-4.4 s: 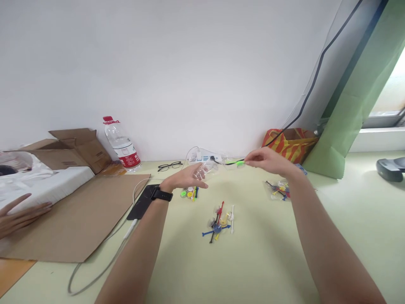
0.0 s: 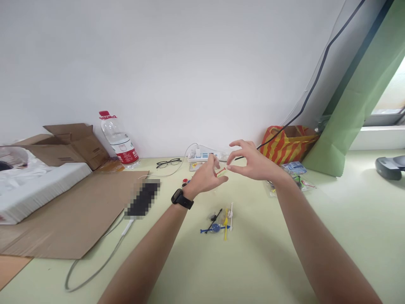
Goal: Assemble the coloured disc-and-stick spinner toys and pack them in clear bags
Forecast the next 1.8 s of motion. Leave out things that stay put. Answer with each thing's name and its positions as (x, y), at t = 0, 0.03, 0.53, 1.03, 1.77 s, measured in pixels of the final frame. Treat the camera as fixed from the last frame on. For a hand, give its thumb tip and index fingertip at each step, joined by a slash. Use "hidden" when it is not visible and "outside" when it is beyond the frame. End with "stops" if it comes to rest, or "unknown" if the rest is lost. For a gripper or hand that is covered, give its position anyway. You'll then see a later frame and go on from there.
red spinner toy: (220, 172) (220, 172) (225, 176) (225, 180) hidden
black spinner toy: (214, 220) (214, 220) (214, 220) (214, 221) (212, 190)
clear plastic bag: (220, 163) (220, 163) (229, 171) hidden hidden
left hand: (228, 179)/(220, 166) (229, 179)/(221, 166) (233, 184)/(234, 183) (233, 189)/(231, 180) unknown
right hand: (229, 167)/(229, 166) (230, 167)/(230, 168) (245, 155)/(237, 148) (222, 230)/(211, 220) (215, 195)/(207, 192)

